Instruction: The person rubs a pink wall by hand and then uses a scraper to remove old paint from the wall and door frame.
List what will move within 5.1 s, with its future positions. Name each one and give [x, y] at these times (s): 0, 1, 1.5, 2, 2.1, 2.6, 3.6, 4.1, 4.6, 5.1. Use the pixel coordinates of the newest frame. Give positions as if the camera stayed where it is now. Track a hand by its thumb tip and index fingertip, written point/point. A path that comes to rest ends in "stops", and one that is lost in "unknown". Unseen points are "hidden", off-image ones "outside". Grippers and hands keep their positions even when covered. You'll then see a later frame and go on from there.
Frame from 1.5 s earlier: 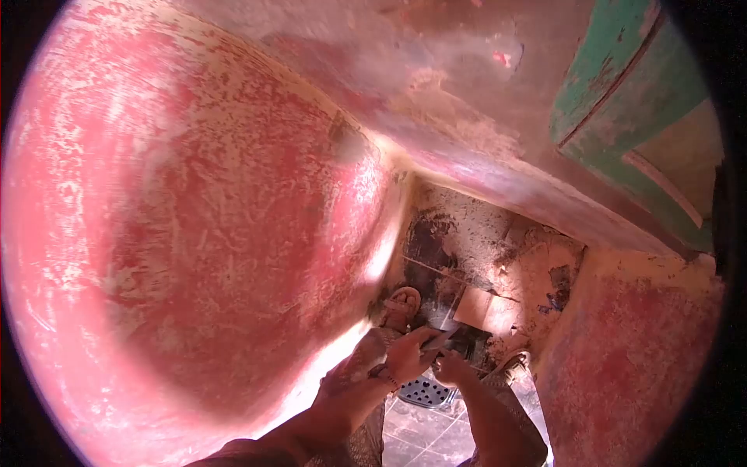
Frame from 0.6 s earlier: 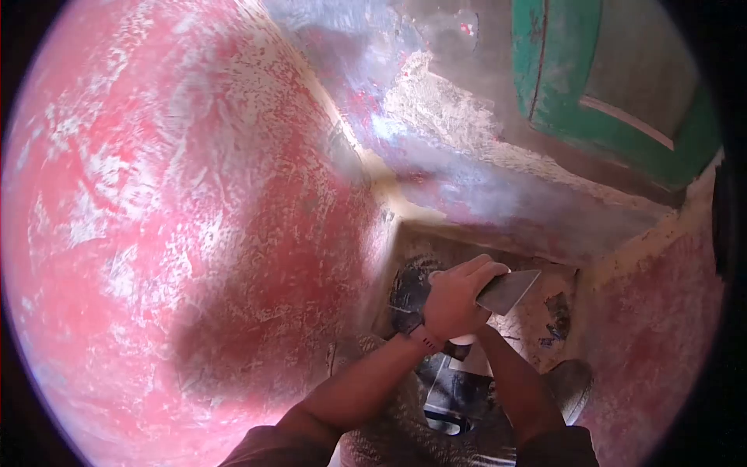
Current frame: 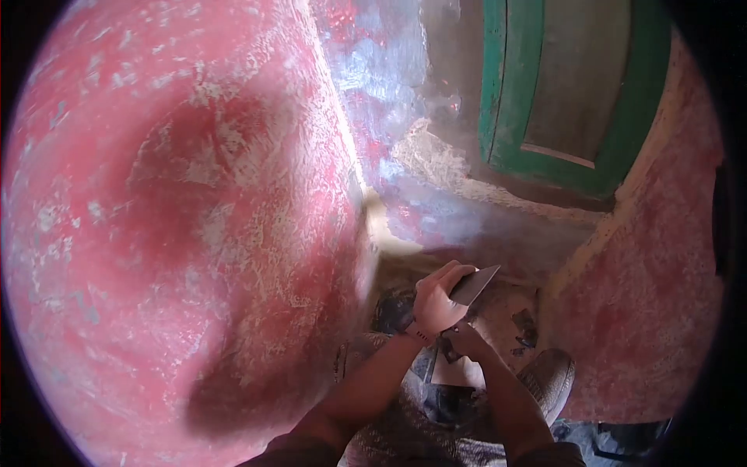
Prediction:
metal paint scraper: [469, 288] [343, 234] [350, 235] [351, 239] [351, 239] [366, 244] [357, 220] [337, 206] stops
folded piece of sandpaper: [449, 349] [349, 198] [368, 209] [361, 209] [364, 186] [369, 198] [365, 185] [355, 170] [363, 186] [359, 171]
left hand: [471, 284]/[472, 270] [358, 226]/[349, 205] [361, 225]/[355, 212] [363, 228]/[355, 214] [363, 228]/[356, 215] [375, 233]/[366, 215] [374, 204]/[364, 194] [349, 203]/[350, 214] stops
right hand: [443, 333]/[442, 331] [347, 214]/[354, 195] [359, 215]/[365, 207] [362, 207]/[370, 198] [359, 201]/[365, 188] [358, 204]/[367, 193] [356, 191]/[364, 180] [350, 188]/[357, 172] [353, 192]/[363, 182] [352, 187]/[361, 175]

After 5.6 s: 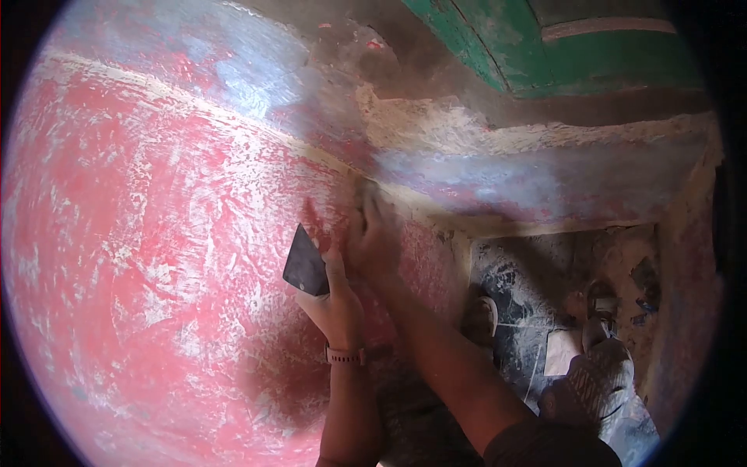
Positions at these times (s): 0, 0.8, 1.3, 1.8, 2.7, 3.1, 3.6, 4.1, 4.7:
folded piece of sandpaper: [365, 191] [364, 192] [365, 199] [377, 198] [373, 191] [365, 183] [355, 190] [376, 195] [402, 212]
left hand: [329, 252]/[333, 258] [333, 254]/[336, 255] [335, 253]/[341, 265] [336, 254]/[345, 265] [333, 254]/[344, 268] [332, 255]/[344, 268] [335, 254]/[348, 270] [331, 257]/[338, 259] [331, 260]/[341, 268]
right hand: [352, 212]/[365, 186] [355, 213]/[367, 192] [359, 209]/[369, 190] [369, 210]/[381, 191] [357, 202]/[367, 183] [348, 199]/[360, 180] [354, 211]/[364, 188] [365, 214]/[370, 192] [393, 229]/[399, 212]

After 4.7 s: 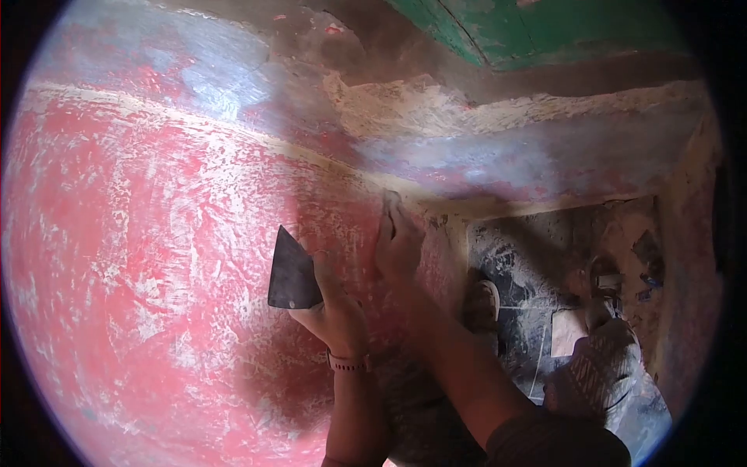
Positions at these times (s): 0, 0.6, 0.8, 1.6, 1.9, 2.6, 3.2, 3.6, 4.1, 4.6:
metal paint scraper: [295, 278] [306, 271] [306, 274] [340, 262] [338, 266] stops
folded piece of sandpaper: [390, 201] [367, 196] [416, 214] [441, 226] [438, 219] [441, 220] stops
left hand: [313, 259]/[325, 266] [329, 252]/[320, 237] [329, 254]/[318, 237] [370, 246]/[355, 227] [371, 251]/[352, 232] [378, 250]/[362, 230] [373, 252]/[355, 231] [368, 255]/[351, 235] [358, 251]/[345, 232] [375, 254]/[358, 234]
right hand: [381, 220]/[386, 201] [371, 221]/[377, 204] [406, 223]/[412, 208] [435, 235]/[439, 222] [433, 229]/[441, 215] [434, 228]/[439, 213] [437, 233]/[444, 218] [440, 226]/[448, 218] stops

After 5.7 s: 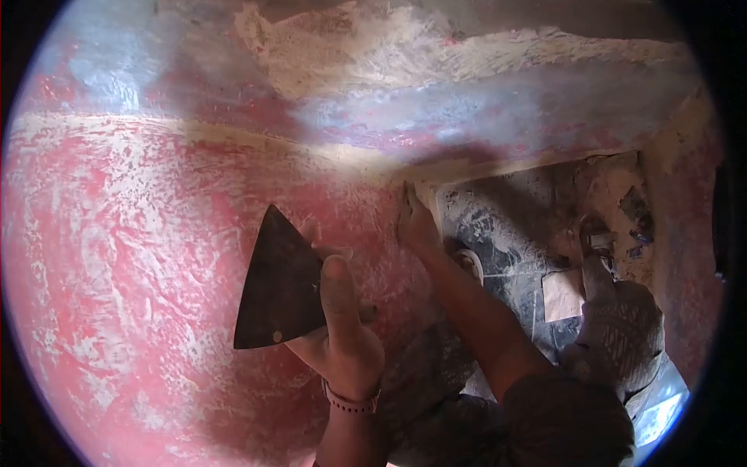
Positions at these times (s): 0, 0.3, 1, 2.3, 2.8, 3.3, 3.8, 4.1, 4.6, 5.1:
folded piece of sandpaper: [407, 193] [408, 194] [415, 192] [398, 192] [412, 192] [408, 196] [392, 190] [407, 190] [410, 196] [410, 196]
left hand: [333, 259]/[306, 231] [336, 257]/[309, 230] [320, 268]/[297, 238] [339, 257]/[314, 227] [336, 257]/[312, 226] [339, 256]/[313, 225] [346, 258]/[317, 228] [347, 263]/[312, 231] [345, 263]/[314, 232] [332, 264]/[302, 236]

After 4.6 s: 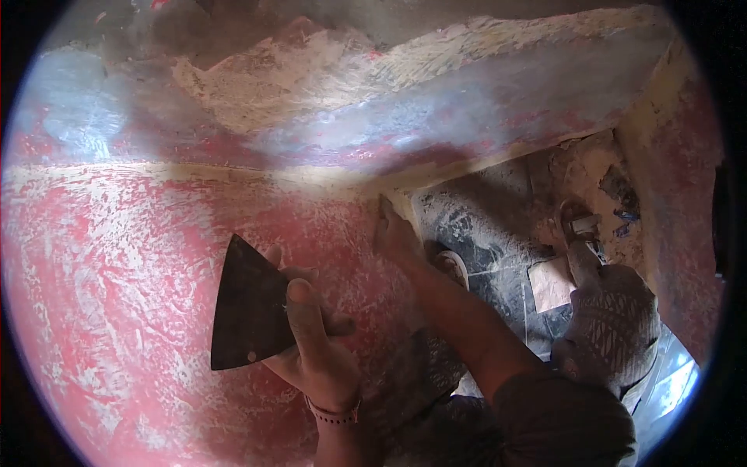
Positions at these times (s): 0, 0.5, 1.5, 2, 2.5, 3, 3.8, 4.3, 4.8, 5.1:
metal paint scraper: [257, 307] [249, 313] [256, 318] [250, 315] [244, 314] [246, 315] [231, 336] [239, 336] [220, 370] [225, 368]
folded piece of sandpaper: [382, 205] [382, 205] [388, 203] [391, 205] [389, 209] [384, 204] [326, 196] [324, 193] [251, 189] [281, 187]
left hand: [293, 286]/[270, 258] [282, 288]/[261, 262] [284, 290]/[264, 262] [279, 289]/[263, 262] [272, 286]/[255, 261] [269, 289]/[256, 260] [241, 311]/[235, 279] [241, 318]/[235, 280] [214, 351]/[206, 302] [214, 351]/[204, 304]
right hand: [379, 222]/[384, 201] [385, 214]/[386, 193] [388, 214]/[386, 198] [389, 218]/[388, 199] [389, 219]/[390, 201] [384, 213]/[384, 195] [326, 211]/[330, 190] [315, 208]/[318, 187] [264, 216]/[262, 192] [277, 213]/[273, 191]

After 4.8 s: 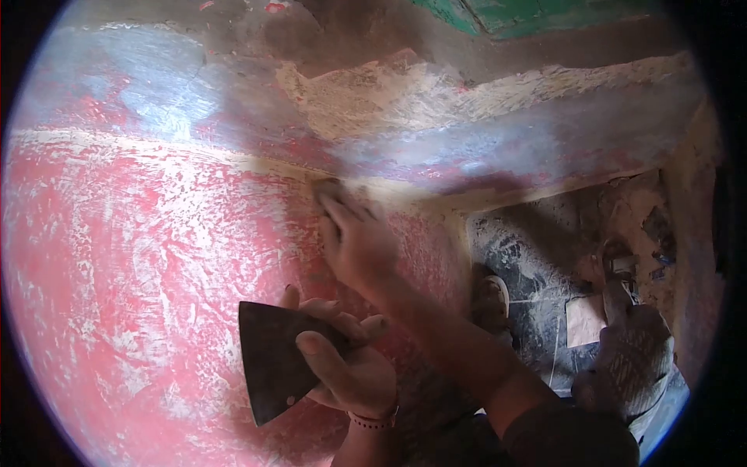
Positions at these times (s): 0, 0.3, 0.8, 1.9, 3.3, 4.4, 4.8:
metal paint scraper: [284, 351] [288, 351] [291, 345] [316, 292] [533, 387] [604, 418] [684, 370]
folded piece of sandpaper: [327, 191] [355, 194] [362, 197] [372, 271] [451, 306] [319, 170] [261, 108]
left hand: [288, 333]/[279, 288] [287, 332]/[275, 290] [302, 324]/[289, 280] [346, 285]/[355, 282] [449, 306]/[511, 279] [328, 167]/[300, 165] [288, 104]/[238, 108]
right hand: [336, 218]/[337, 196] [348, 218]/[347, 197] [363, 226]/[365, 203] [375, 273]/[367, 259] [495, 361]/[501, 335] outside/[620, 384] unknown

